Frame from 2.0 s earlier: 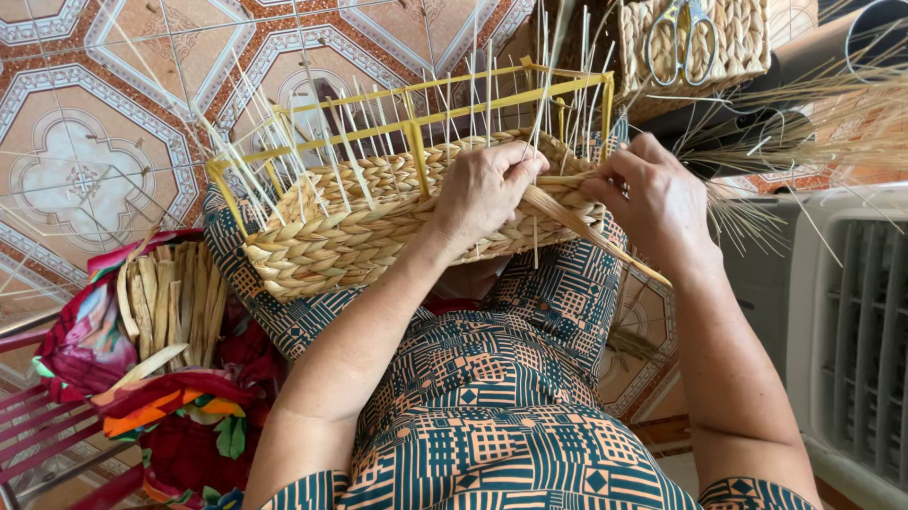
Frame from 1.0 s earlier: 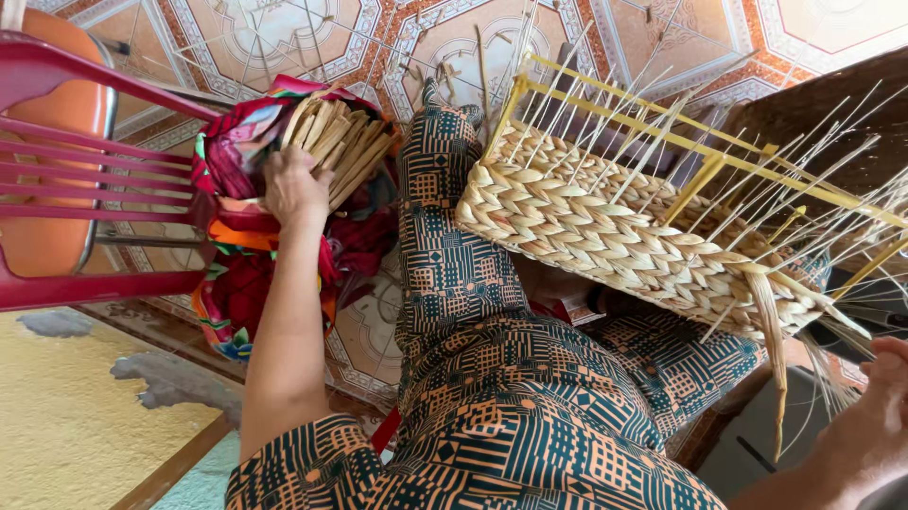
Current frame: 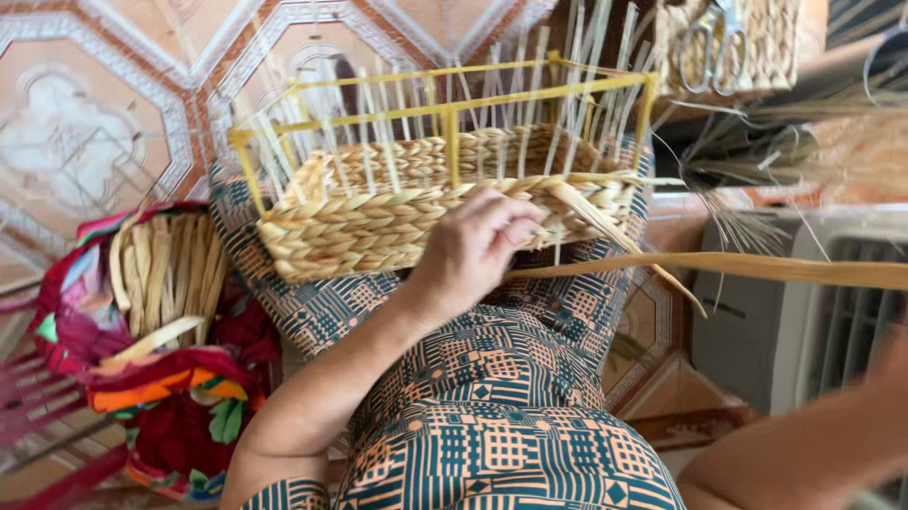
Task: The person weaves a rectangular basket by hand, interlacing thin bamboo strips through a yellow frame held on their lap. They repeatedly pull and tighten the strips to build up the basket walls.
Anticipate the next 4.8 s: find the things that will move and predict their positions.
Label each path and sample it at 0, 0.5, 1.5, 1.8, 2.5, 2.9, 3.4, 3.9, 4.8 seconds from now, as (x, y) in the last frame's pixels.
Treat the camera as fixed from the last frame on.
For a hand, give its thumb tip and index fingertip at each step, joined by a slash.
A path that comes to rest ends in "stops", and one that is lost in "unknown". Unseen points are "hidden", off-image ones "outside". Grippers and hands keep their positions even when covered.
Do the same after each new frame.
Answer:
woven basket with yellow frame: (440, 184) (457, 181) (450, 180) (460, 177) (449, 179) stops
long dried fiber strip: (724, 264) (635, 238) (584, 190) (607, 176) (713, 182) (617, 182) (646, 174) (645, 177) (631, 161)
left hand: (535, 229)/(536, 217) (564, 174)/(559, 169) (563, 171)/(555, 165) (576, 174)/(572, 179) (576, 164)/(574, 174) (584, 153)/(586, 161) (593, 167)/(584, 143) (595, 158)/(579, 148) (592, 178)/(586, 170)
right hand: (904, 295)/(903, 288) (648, 228)/(654, 215) (586, 220)/(610, 209) (647, 199)/(649, 189) (617, 191)/(610, 180) (643, 186)/(639, 177) (598, 237)/(613, 167) (626, 200)/(617, 182) (604, 184)/(613, 152)

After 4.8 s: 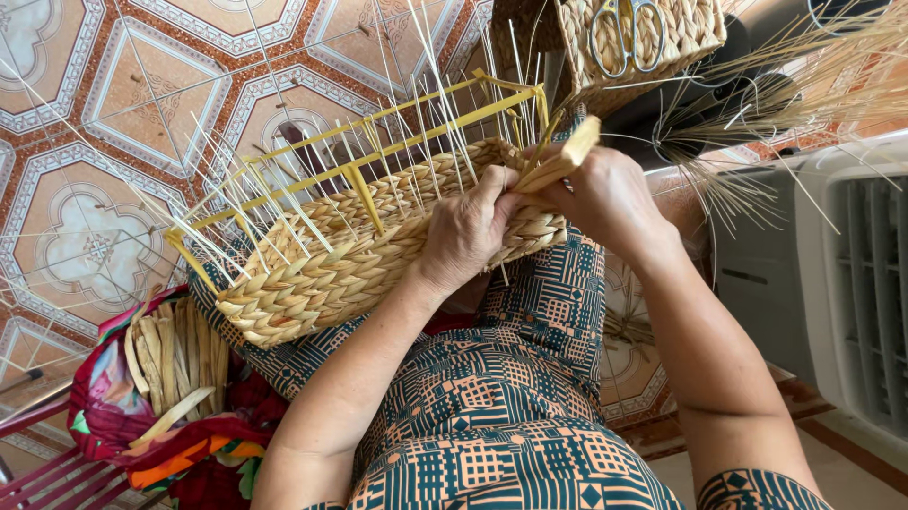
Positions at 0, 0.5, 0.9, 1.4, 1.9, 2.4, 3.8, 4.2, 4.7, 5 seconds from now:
woven basket with yellow frame: (376, 224) (373, 220) (373, 221) (373, 220) (374, 220) (374, 218) (376, 219) (379, 225) (355, 252) (415, 300)
long dried fiber strip: (553, 166) (563, 224) (556, 205) (551, 204) (541, 101) (534, 123) (565, 160) (574, 152) (552, 197) outside
left hand: (518, 191)/(510, 185) (528, 163)/(520, 170) (532, 169)/(535, 167) (534, 173)/(523, 160) (548, 193)/(534, 196) (533, 158)/(526, 173) (534, 167)/(532, 162) (553, 145)/(547, 146) (459, 199)/(445, 203) (442, 484)/(444, 475)
right hand: (536, 194)/(538, 160) (580, 166)/(555, 163) (558, 194)/(563, 175) (576, 233)/(585, 217) (537, 142)/(541, 122) (552, 140)/(541, 106) (569, 155)/(559, 141) (595, 155)/(590, 144) (575, 133)/(543, 112) (665, 192)/(643, 193)

